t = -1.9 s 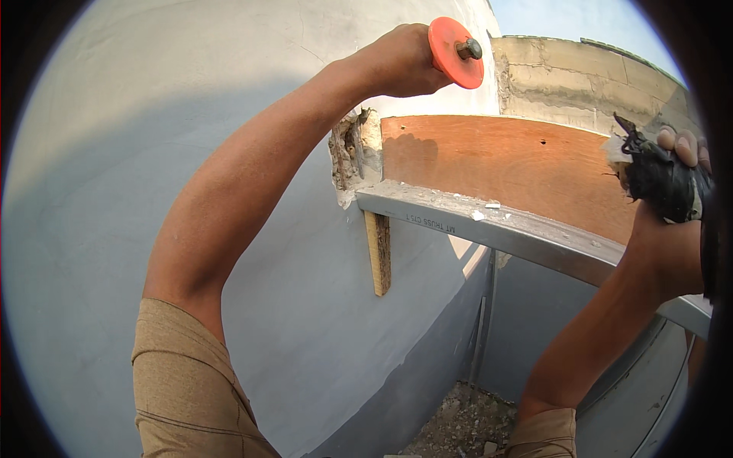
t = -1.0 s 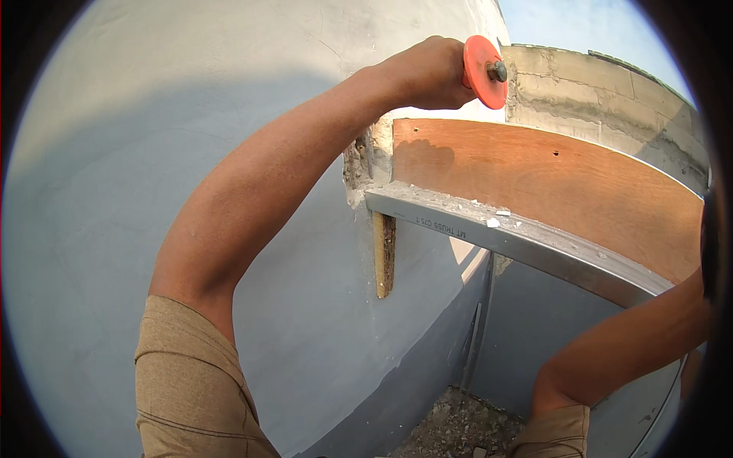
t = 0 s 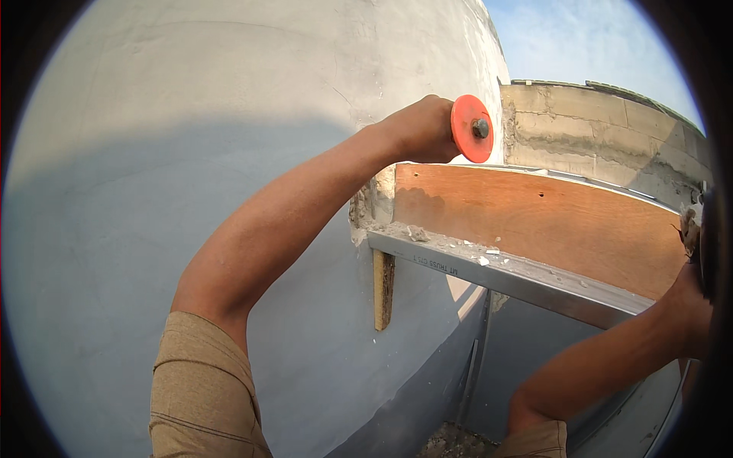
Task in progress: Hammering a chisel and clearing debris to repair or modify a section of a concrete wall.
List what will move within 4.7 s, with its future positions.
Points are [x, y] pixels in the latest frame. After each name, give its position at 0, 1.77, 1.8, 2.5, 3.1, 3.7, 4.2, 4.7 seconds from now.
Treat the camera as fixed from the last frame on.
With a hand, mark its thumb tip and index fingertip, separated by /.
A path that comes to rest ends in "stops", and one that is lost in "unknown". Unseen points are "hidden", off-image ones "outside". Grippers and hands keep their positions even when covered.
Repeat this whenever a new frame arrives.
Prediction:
chisel with orange hand guard: [470, 128] [455, 116] [456, 118] [454, 126] [444, 117] [441, 94] [434, 95] [434, 83]
ball-peen hammer with black wrapped handle: [694, 231] [657, 229] [669, 243] [528, 194] [592, 194] [687, 190] [673, 194] [664, 154]
left hand: [463, 139]/[462, 135] [451, 129]/[454, 126] [451, 129]/[454, 126] [455, 144]/[459, 138] [444, 126]/[448, 122] [444, 107]/[445, 103] [434, 107]/[439, 100] [436, 95]/[433, 93]

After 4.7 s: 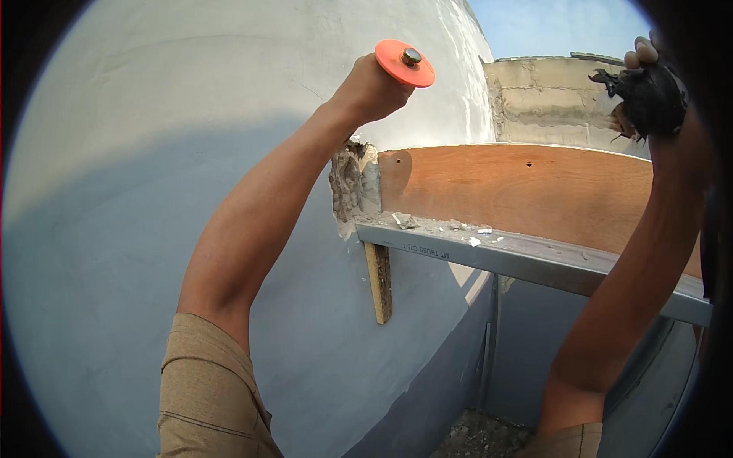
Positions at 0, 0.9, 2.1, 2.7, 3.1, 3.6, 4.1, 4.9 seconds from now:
chisel with orange hand guard: [402, 65] [399, 64] [344, 451] outside outside outside outside outside
ball-peen hammer with black wrapped handle: [653, 98] [590, 89] outside hidden hidden hidden hidden hidden
left hand: [406, 77]/[403, 75] [406, 76]/[405, 71] outside outside outside outside stops
right hand: [614, 47]/[590, 55] [572, 28]/[553, 45] outside [365, 230]/[382, 222] [366, 219]/[363, 215] [358, 202]/[352, 190] [361, 199]/[359, 190] [363, 186]/[359, 179]

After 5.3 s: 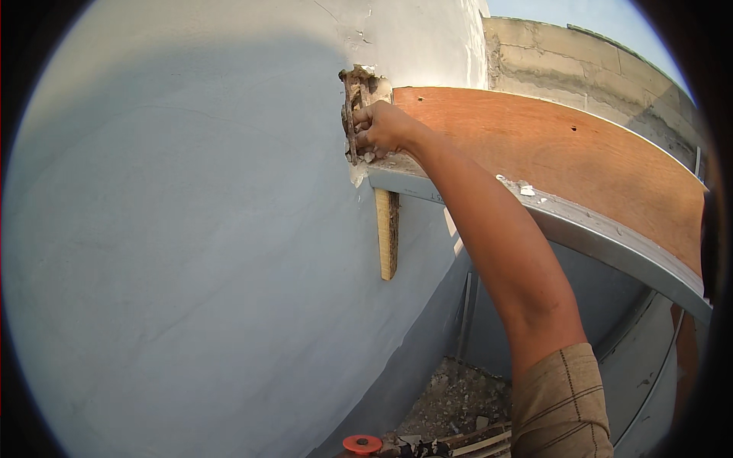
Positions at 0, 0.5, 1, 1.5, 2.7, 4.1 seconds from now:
chisel with orange hand guard: [362, 444] [363, 447] [359, 448] [361, 449] hidden [365, 418]
ball-peen hammer with black wrapped handle: [419, 448] [421, 450] [418, 452] [421, 452] hidden [398, 430]
left hand: outside/[377, 452] outside/[378, 457] outside outside/[380, 456] [380, 453]/[379, 448] [377, 438]/[383, 433]
right hand: [359, 145]/[346, 138] [355, 149]/[347, 138] [362, 138]/[352, 125] [379, 135]/[373, 131] [412, 152]/[440, 136] [409, 451]/[396, 440]

